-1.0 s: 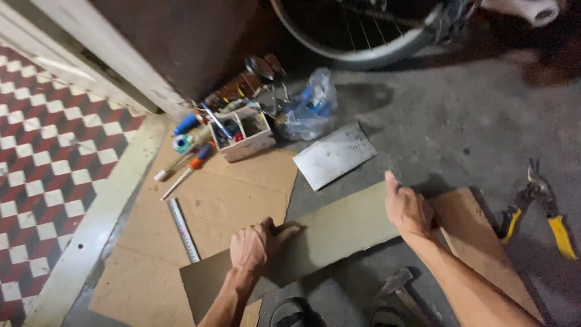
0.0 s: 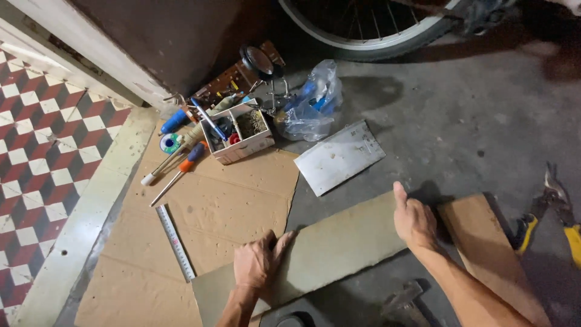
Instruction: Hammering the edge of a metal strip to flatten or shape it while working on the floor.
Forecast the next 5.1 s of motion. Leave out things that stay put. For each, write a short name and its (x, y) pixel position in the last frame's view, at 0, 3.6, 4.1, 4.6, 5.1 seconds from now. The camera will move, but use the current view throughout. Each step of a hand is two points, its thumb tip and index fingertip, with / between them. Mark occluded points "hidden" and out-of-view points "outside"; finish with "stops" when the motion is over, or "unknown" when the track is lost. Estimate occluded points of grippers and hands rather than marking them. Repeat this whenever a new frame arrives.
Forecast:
long metal strip: (304, 257) (258, 296) (301, 318) (344, 326) (246, 291)
left hand: (290, 235)/(271, 254) (281, 295)/(255, 245) outside/(293, 286) outside/(356, 294) (215, 308)/(220, 296)

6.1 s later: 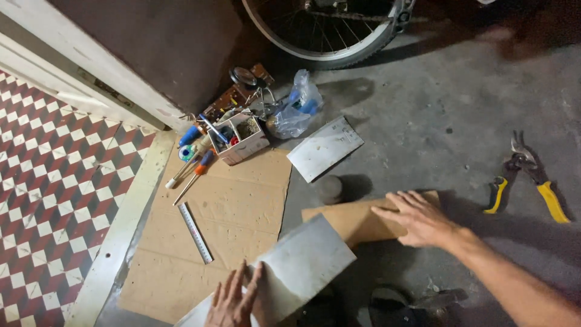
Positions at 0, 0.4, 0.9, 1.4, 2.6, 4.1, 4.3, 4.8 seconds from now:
long metal strip: (271, 283) (312, 248) (331, 227) (328, 235) (328, 232) (328, 232) (328, 224) (329, 227)
wooden plank: (370, 219) (423, 216) stops
wooden-handled cross-peen hammer: (442, 307) (438, 318) outside (505, 241) (446, 191) (438, 221) (413, 210) (418, 239)
left hand: (247, 297)/(262, 267) (322, 278)/(327, 222) (342, 250)/(357, 219) (345, 273)/(353, 228) (343, 275)/(352, 228) (337, 254)/(350, 223) (337, 251)/(351, 218) (343, 253)/(361, 220)
right hand: (404, 234)/(374, 209) (439, 271)/(443, 239) outside (483, 250)/(476, 240) (417, 195)/(414, 181) (405, 218)/(403, 206) (398, 223)/(397, 217) (392, 236)/(392, 224)

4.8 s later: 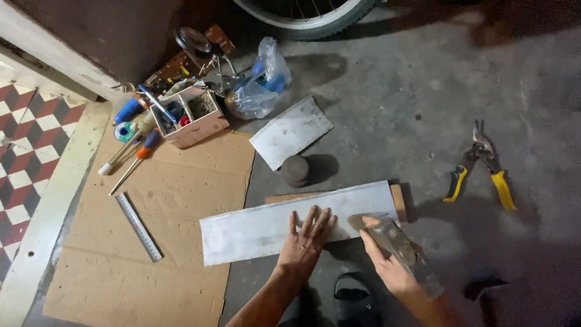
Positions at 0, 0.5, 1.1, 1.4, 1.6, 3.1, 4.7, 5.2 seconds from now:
long metal strip: (298, 223) (297, 226) (293, 225) (292, 223) (296, 235) (299, 230) (312, 217) (230, 189)
wooden-handled cross-peen hammer: (395, 245) (431, 249) (392, 189) (387, 188) (466, 182) (411, 227) hidden hidden
left hand: (313, 249)/(332, 216) (314, 253)/(337, 222) (314, 251)/(333, 219) (313, 248)/(333, 217) (312, 264)/(331, 235) (313, 254)/(330, 224) (292, 262)/(276, 198) (257, 256)/(202, 208)
right hand: (366, 237)/(366, 224) (401, 238)/(405, 227) (383, 203)/(370, 182) (370, 199)/(377, 207) (416, 176)/(420, 162) (403, 245)/(413, 231) unknown

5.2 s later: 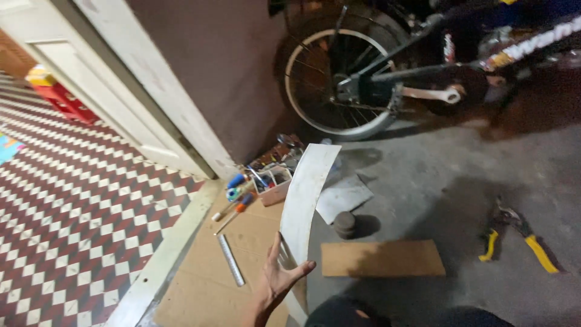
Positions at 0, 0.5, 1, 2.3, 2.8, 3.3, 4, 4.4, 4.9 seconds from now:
long metal strip: (298, 223) (288, 236) (309, 238) (337, 261) (335, 269) (338, 259) (337, 261) (332, 256) (335, 261)
wooden-handled cross-peen hammer: hidden hidden hidden hidden hidden outside (420, 265) (420, 275) (421, 274)
left hand: (311, 266)/(278, 236) (287, 233)/(283, 230) (281, 226)/(313, 220) (285, 280)/(289, 282) (315, 293)/(313, 305) (358, 294)/(356, 255) (358, 299)/(353, 255) stops

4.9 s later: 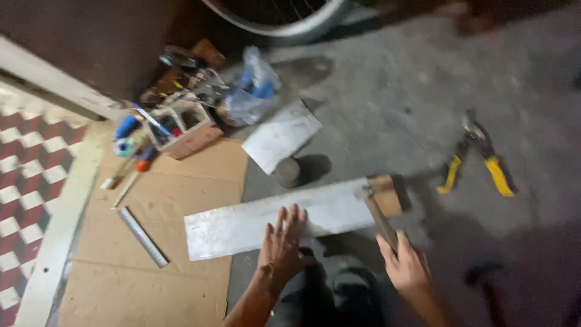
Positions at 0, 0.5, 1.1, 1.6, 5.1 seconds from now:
long metal strip: (280, 220) (281, 221) (280, 222) (279, 215) (216, 265)
wooden-handled cross-peen hammer: (379, 218) (376, 205) (357, 211) (364, 206) hidden
left hand: (308, 258)/(299, 208) (307, 265)/(301, 212) (306, 262)/(301, 212) (306, 260)/(302, 211) outside/(181, 274)
right hand: (379, 241)/(390, 242) (379, 232)/(392, 225) (364, 234)/(374, 227) (369, 234)/(380, 232) unknown

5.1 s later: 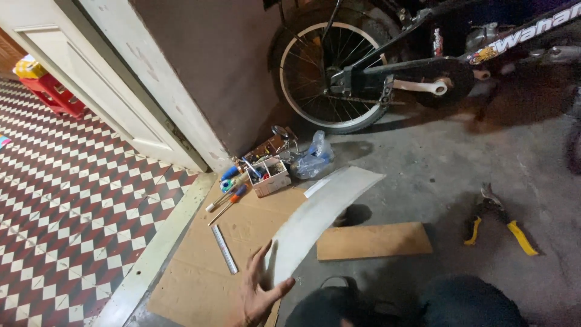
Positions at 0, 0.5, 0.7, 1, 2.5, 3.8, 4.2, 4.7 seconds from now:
long metal strip: (298, 236) (296, 237) (300, 240) (296, 246) (293, 263) (290, 234) (292, 234) (296, 232)
wooden-handled cross-peen hammer: hidden (433, 322) (433, 322) (396, 273) (372, 248) (373, 246) (369, 249) (367, 251)
left hand: (295, 283)/(273, 244) (292, 273)/(270, 232) (289, 276)/(273, 238) (287, 289)/(273, 248) (262, 286)/(271, 265) (287, 270)/(272, 234) (289, 269)/(276, 232) (300, 224)/(288, 226)

